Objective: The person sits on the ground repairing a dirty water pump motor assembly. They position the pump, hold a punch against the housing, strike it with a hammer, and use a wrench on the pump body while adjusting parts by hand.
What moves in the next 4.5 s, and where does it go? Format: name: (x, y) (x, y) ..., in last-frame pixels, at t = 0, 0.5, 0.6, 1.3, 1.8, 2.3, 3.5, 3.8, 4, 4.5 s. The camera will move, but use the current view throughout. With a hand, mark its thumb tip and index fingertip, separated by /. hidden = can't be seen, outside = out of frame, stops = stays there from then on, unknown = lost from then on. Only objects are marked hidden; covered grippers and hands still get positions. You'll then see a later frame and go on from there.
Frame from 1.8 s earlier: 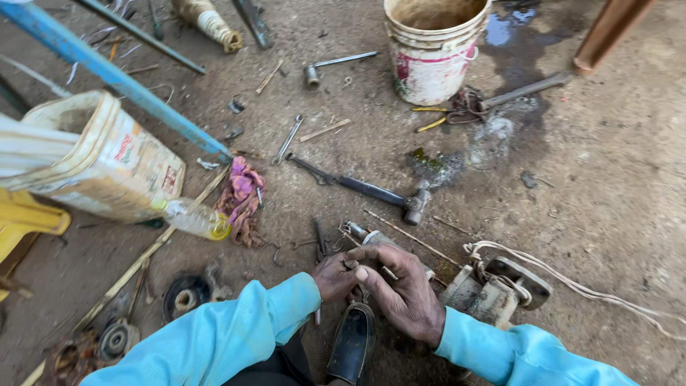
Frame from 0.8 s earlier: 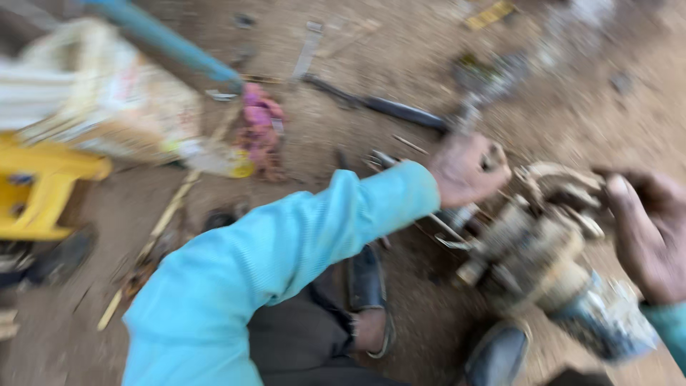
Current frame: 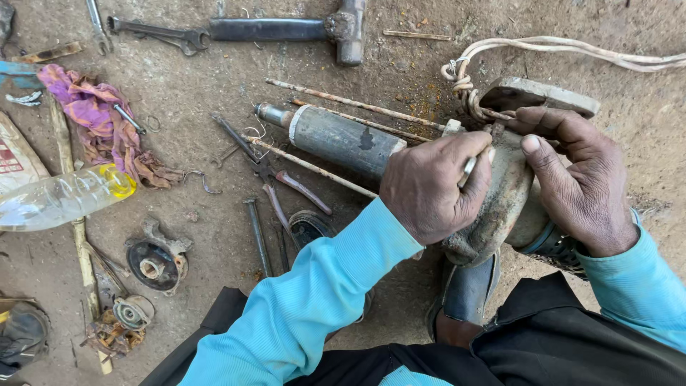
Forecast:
water pump motor assembly: (472, 193) (467, 197) (466, 200) (462, 197) (456, 191) (461, 190) stops
silver combination wrench: (468, 169) (482, 97) (503, 71) (515, 44) (535, 2) outside (531, 91) (540, 98) (536, 93) (523, 78)
left hand: (489, 155)/(484, 142) (494, 109)/(476, 122) (506, 83)/(481, 94) (516, 64)/(496, 64) (524, 31)/(519, 21) (520, 38)/(511, 19) (320, 56)/(324, 20) (330, 55)/(327, 22) (347, 38)/(335, 2) unknown
right hand: (527, 141)/(522, 117) (510, 148)/(510, 124) (508, 147)/(510, 123) (506, 136)/(508, 117) (514, 110)/(517, 85) (534, 30)/(528, 19) (511, 102)/(507, 113) (522, 107)/(519, 133) (517, 103)/(508, 125) (507, 88)/(489, 105)

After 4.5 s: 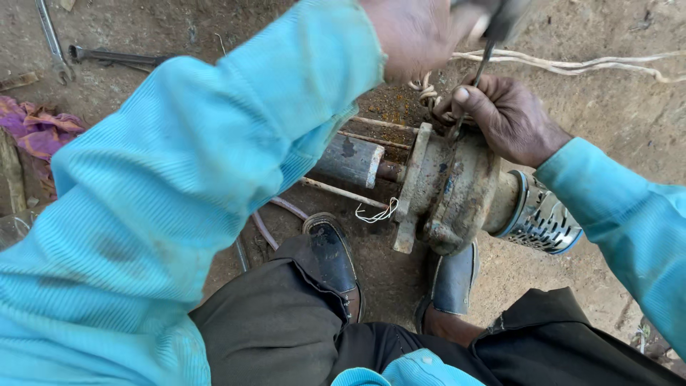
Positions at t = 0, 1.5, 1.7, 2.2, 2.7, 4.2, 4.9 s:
black-handled hammer: hidden (459, 34) (452, 29) (475, 24) (475, 12) (304, 69) (306, 71)
silver combination wrench: (474, 86) (459, 87) (458, 90) (463, 83) (461, 86) (462, 102) hidden
right hand: (462, 94)/(448, 111) (448, 100)/(454, 83) (448, 100)/(459, 82) (453, 98)/(464, 69) (451, 104)/(491, 49) (457, 48)/(469, 32) (404, 59)/(400, 48)

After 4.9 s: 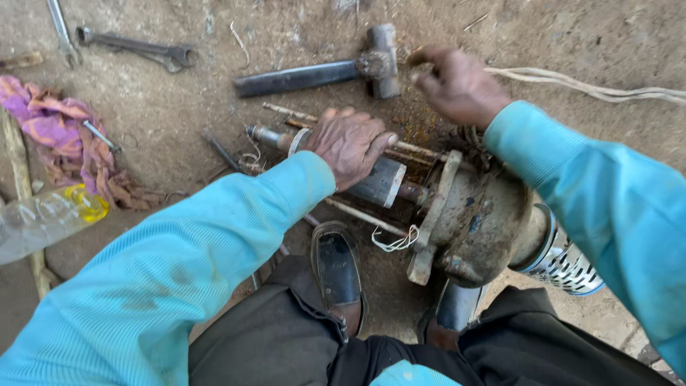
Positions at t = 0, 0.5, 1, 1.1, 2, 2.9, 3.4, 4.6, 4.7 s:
water pump motor assembly: (456, 214) (455, 212) (458, 212) (458, 212) (459, 210) (459, 212) (460, 210) (439, 199) (439, 199)
silver combination wrench: hidden hidden hidden hidden (503, 113) (508, 100) (511, 93) hidden hidden
left hand: (392, 137)/(377, 138) (405, 131)/(385, 144) (408, 135)/(388, 145) (408, 136)/(388, 145) (407, 139)/(389, 145) (409, 141)/(393, 144) (408, 136)/(390, 143) (228, 260)/(223, 260) (250, 266)/(244, 272)
right hand: (434, 67)/(431, 52) (437, 66)/(427, 60) (440, 60)/(426, 51) (407, 78)/(395, 72) (486, 21)/(483, 31) (423, 37)/(416, 54) (535, 114)/(543, 104) unknown

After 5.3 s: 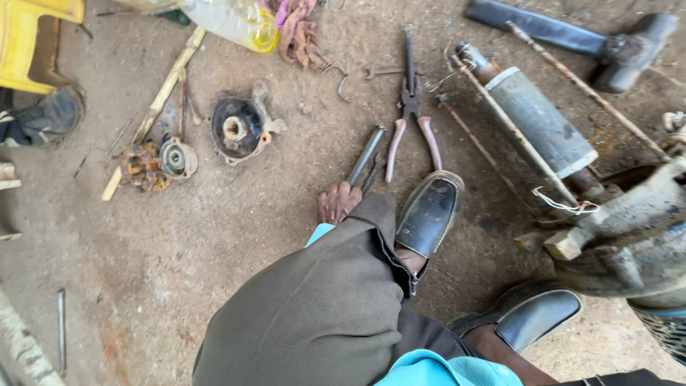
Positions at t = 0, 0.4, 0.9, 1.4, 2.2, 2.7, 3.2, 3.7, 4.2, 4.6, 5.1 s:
water pump motor assembly: (611, 214) (611, 214) (621, 219) (642, 217) (658, 229) (663, 233) (667, 237) outside (677, 245) outside outside
dark ring wrench: (371, 177) (371, 173) (370, 171) (371, 159) (667, 112) outside hidden hidden hidden outside (674, 173)
left hand: (364, 199)/(357, 195) (366, 192)/(359, 189) (354, 215)/(348, 210) (364, 178)/(360, 175) (606, 109)/(635, 102) outside outside outside outside outside unknown

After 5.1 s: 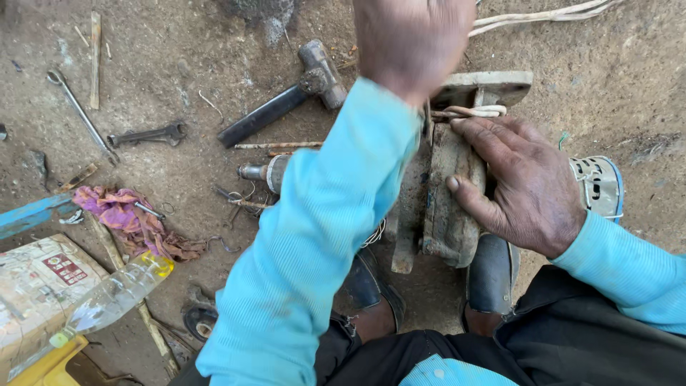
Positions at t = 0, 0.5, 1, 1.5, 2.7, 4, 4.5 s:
dark ring wrench: (420, 114) (422, 90) outside (385, 121) (415, 203) (418, 108) (424, 76)
right hand: (453, 182)/(460, 119) (450, 176)/(456, 113) (453, 171)/(455, 110) (454, 168)/(457, 108) (455, 153)/(456, 98) (449, 178)/(455, 122) (452, 162)/(457, 107)

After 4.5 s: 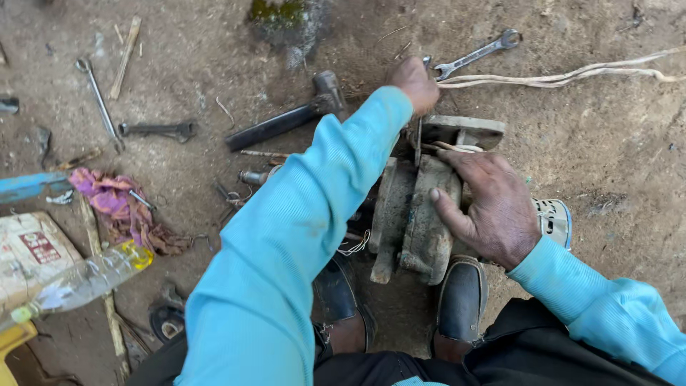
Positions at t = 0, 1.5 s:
left hand: (432, 78)/(421, 77) (471, 10)/(459, 11)

